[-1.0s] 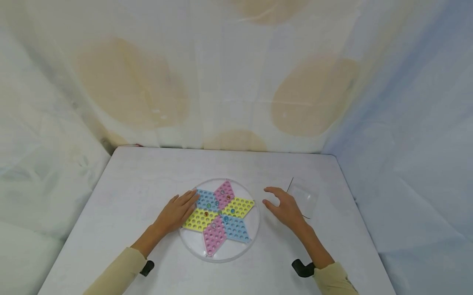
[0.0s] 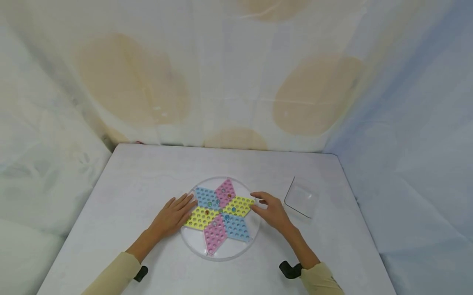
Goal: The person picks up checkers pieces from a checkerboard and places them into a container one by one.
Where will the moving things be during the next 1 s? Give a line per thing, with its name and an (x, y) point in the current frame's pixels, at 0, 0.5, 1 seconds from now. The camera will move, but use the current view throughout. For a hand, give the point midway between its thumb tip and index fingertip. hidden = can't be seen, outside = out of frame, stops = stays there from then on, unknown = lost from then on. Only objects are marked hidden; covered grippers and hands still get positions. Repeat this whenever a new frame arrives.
right hand: (254, 202) (245, 204) (238, 208)

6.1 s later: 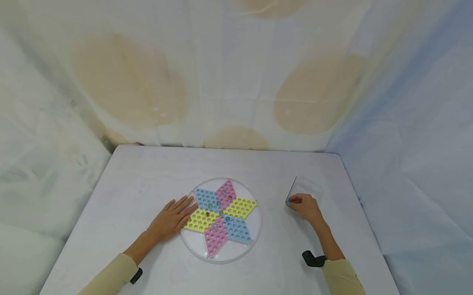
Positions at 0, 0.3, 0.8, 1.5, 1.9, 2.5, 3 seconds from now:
right hand: (292, 203) (292, 205) (292, 206) (293, 206) (293, 204) (291, 192) (271, 194)

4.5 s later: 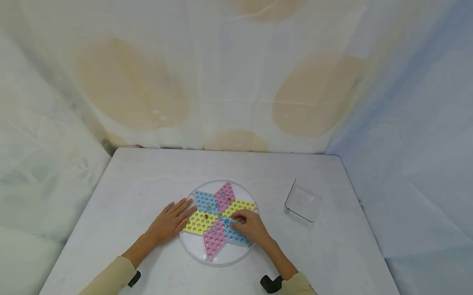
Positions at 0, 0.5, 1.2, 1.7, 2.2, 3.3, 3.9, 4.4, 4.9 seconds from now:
blue glass marble: (226, 221) (226, 221) (226, 221) (227, 221) (232, 219) (250, 211) (264, 206) (280, 199) (290, 198)
right hand: (234, 222) (232, 224) (231, 223) (231, 223) (236, 220) (253, 213) (268, 208) (284, 200) (294, 198)

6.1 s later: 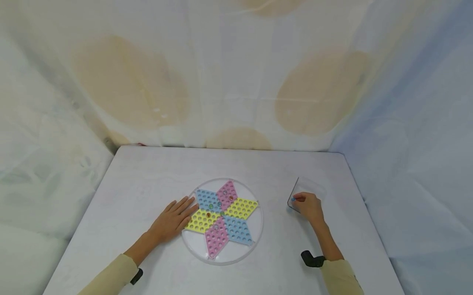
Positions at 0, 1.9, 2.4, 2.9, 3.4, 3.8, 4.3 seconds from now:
right hand: (298, 202) (296, 202) (301, 194) (292, 189) (275, 189) (263, 190) unknown

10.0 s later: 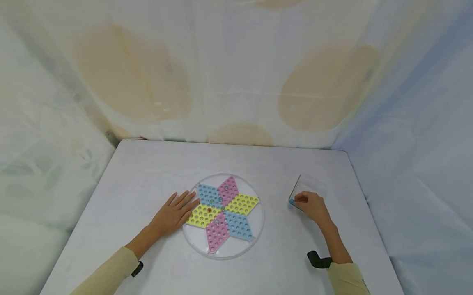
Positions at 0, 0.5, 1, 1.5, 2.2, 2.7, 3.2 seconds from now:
right hand: (299, 202) (300, 204) (300, 205) (300, 205) (301, 200) (289, 192) (273, 193)

